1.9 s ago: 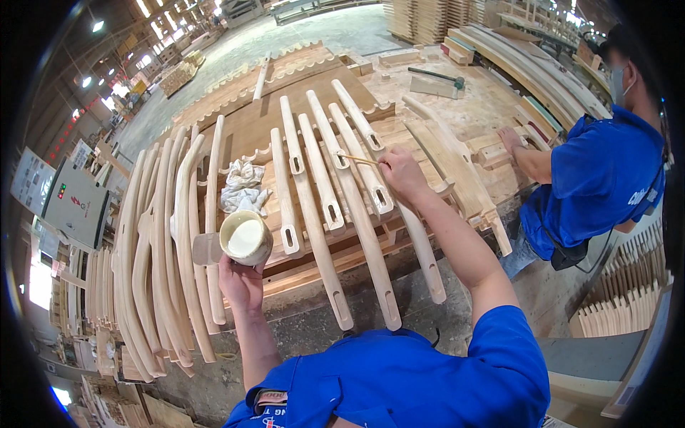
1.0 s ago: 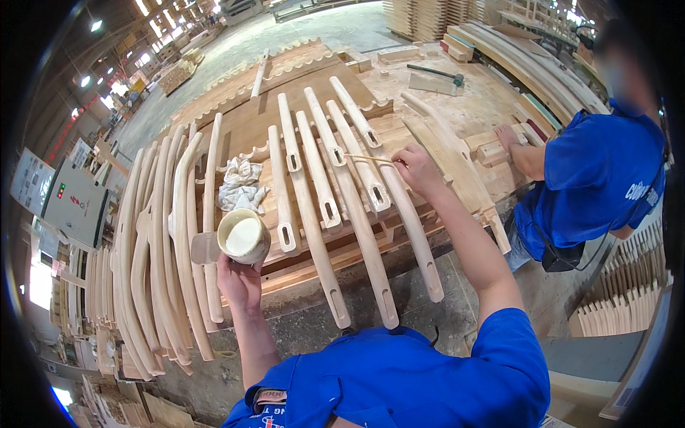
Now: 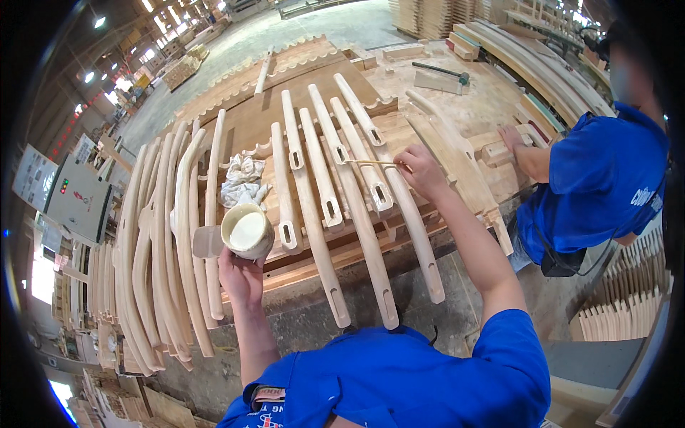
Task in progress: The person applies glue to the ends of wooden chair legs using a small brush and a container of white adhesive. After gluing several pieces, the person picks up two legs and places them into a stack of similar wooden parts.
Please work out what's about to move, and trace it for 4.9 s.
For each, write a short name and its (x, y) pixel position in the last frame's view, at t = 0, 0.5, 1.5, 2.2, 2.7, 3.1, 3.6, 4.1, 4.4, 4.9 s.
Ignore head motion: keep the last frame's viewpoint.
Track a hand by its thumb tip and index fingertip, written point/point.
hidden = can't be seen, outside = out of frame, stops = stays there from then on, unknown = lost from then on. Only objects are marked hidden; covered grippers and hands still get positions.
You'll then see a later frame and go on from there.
round glue container: (247, 231) (255, 226) (301, 206) (298, 203) (277, 216) (277, 216) (269, 219) (289, 217) (291, 218) (291, 227)
thin wooden glue brush: (374, 163) (375, 160) (327, 180) (371, 161) (376, 159) (375, 164) (370, 166) (307, 201) (310, 205) (295, 228)
left hand: (226, 246)/(236, 228) (232, 240)/(245, 222) (273, 214)/(291, 200) (272, 212)/(290, 198) (254, 227)/(268, 212) (253, 228)/(267, 211) (246, 232)/(259, 214) (256, 226)/(272, 210) (259, 227)/(277, 212) (256, 232)/(274, 219)
right hand: (399, 166)/(399, 163) (402, 161)/(403, 158) (365, 166)/(366, 164) (394, 158)/(397, 159) (400, 159)/(403, 161) (400, 162)/(404, 163) (393, 164)/(399, 165) (338, 178)/(342, 175) (346, 197)/(349, 194) (326, 219)/(328, 214)

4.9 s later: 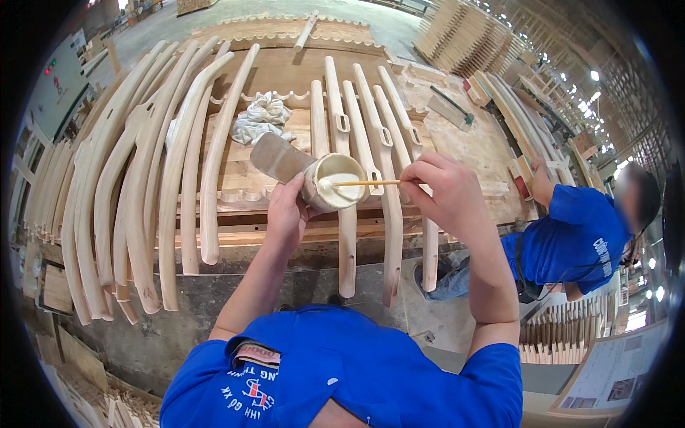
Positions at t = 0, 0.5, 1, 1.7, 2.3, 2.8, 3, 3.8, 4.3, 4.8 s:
round glue container: (335, 182) (346, 192) (351, 201) (294, 196) (296, 196) (298, 195) (294, 193) (293, 195) stops
thin wooden glue brush: (372, 183) (376, 205) (409, 202) (393, 195) (389, 191) (397, 197) (395, 201) (394, 187) (390, 205) (394, 204)
left hand: (296, 174)/(315, 168) (311, 182)/(324, 181) (315, 192)/(332, 188) (264, 196)/(284, 186) unknown
right hand: (412, 185)/(416, 182) (408, 223)/(403, 226) (424, 225)/(417, 229) (415, 211)/(414, 210) (413, 206)/(413, 202) (420, 215)/(419, 211) (420, 219)/(420, 216) (415, 207)/(414, 204) (415, 222)/(414, 220) (418, 223)/(418, 219)

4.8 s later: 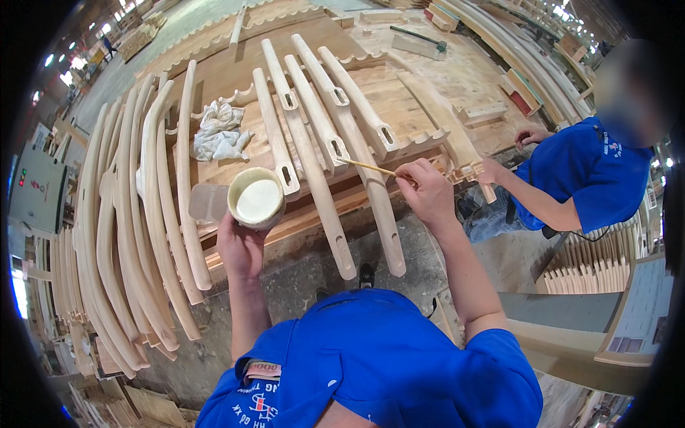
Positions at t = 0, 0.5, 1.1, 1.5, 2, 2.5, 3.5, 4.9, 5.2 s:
round glue container: (256, 198) (260, 197) (259, 191) (256, 191) (257, 194) (253, 195) (270, 181) (246, 136) (241, 148)
thin wooden glue brush: (368, 166) (370, 165) (371, 157) (369, 154) (367, 156) (364, 148) (303, 169) (313, 92) (307, 95)
left hand: (228, 211)/(244, 192) (230, 210)/(247, 190) (228, 203)/(246, 184) (228, 203)/(244, 183) (226, 202)/(242, 184) (223, 205)/(240, 187) (233, 187)/(250, 175) (224, 143)/(237, 131) (220, 156)/(233, 143)
right hand: (401, 179)/(400, 175) (401, 179)/(401, 174) (401, 172)/(401, 168) (400, 171)/(397, 164) (398, 171)/(396, 165) (396, 165)/(396, 160) (348, 165)/(348, 161) (338, 87)/(338, 87) (329, 90)/(330, 89)

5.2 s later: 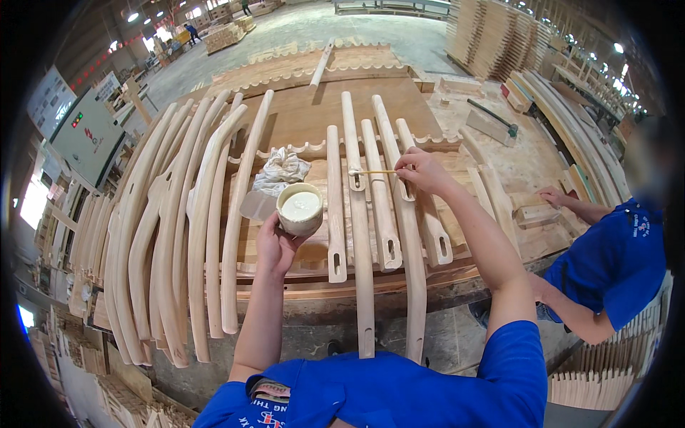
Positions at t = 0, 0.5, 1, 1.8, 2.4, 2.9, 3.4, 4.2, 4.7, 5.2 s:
round glue container: (300, 209) (298, 213) (294, 215) (291, 217) (279, 218) stops
thin wooden glue brush: (377, 171) (380, 175) (377, 169) (384, 176) (383, 179) (383, 189) (386, 193) (378, 185) (382, 182) (383, 180)
left hand: (277, 211)/(292, 201) (275, 214)/(291, 203) (272, 217)/(288, 207) (267, 220)/(283, 209) (254, 224)/(269, 212) (252, 229)/(268, 216) stops
right hand: (399, 173)/(400, 171) (400, 174)/(402, 172) (400, 168)/(401, 167) (408, 168)/(409, 167) (420, 190)/(414, 185) (411, 205)/(409, 200) (415, 212)/(409, 206) (405, 202)/(397, 195) stops

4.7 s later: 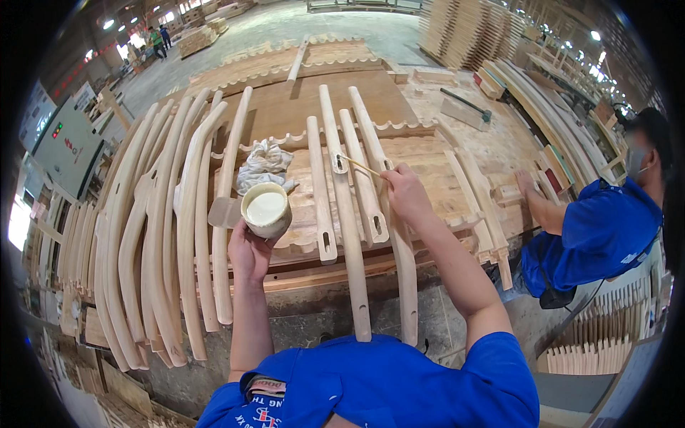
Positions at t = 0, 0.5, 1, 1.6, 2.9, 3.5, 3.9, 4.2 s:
round glue container: (267, 210) (266, 210) (268, 211) (270, 210) (276, 213) (294, 247) (308, 257) (316, 265)
thin wooden glue brush: (363, 166) (363, 164) (368, 171) (369, 174) (369, 183) (328, 240) (347, 263) (341, 281)
left hand: (243, 217)/(258, 204) (245, 218)/(259, 204) (245, 218)/(260, 204) (247, 218)/(262, 203) (249, 220)/(263, 207) (261, 246)/(280, 237) (274, 252)/(289, 247) (279, 258)/(287, 259)
right hand: (390, 183)/(383, 176) (388, 180)/(380, 175) (398, 188)/(391, 180) (397, 192)/(392, 184) (412, 202)/(404, 193) (374, 239)/(375, 235) (381, 278)/(380, 275) (377, 284)/(379, 281)

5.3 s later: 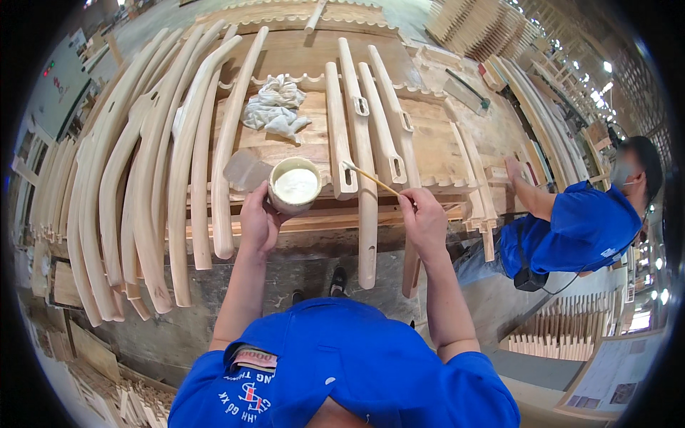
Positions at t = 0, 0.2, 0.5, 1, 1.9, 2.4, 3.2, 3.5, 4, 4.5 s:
round glue container: (294, 186) (291, 185) (292, 184) (286, 178) (267, 104) (271, 87) (290, 100) (301, 104) (308, 105) (298, 113)
thin wooden glue brush: (374, 179) (370, 182) (369, 184) (380, 181) (370, 185) (378, 196) (373, 186) (375, 189) (395, 210) (341, 191)
left hand: (263, 182)/(281, 174) (260, 183)/(278, 175) (262, 181)/(281, 173) (256, 176)/(275, 168) (235, 111)/(257, 98) (248, 89)/(262, 86) (275, 88)/(281, 92) (289, 91)/(292, 97) (301, 91)/(304, 95) (296, 102)/(298, 104)
right hand: (404, 197)/(405, 196) (402, 201)/(403, 199) (402, 198)/(403, 197) (412, 196)/(413, 194) (401, 205)/(402, 201) (409, 215)/(410, 212) (400, 208)/(400, 206) (401, 210)/(400, 211) (413, 245)/(412, 237) (356, 232)/(352, 213)

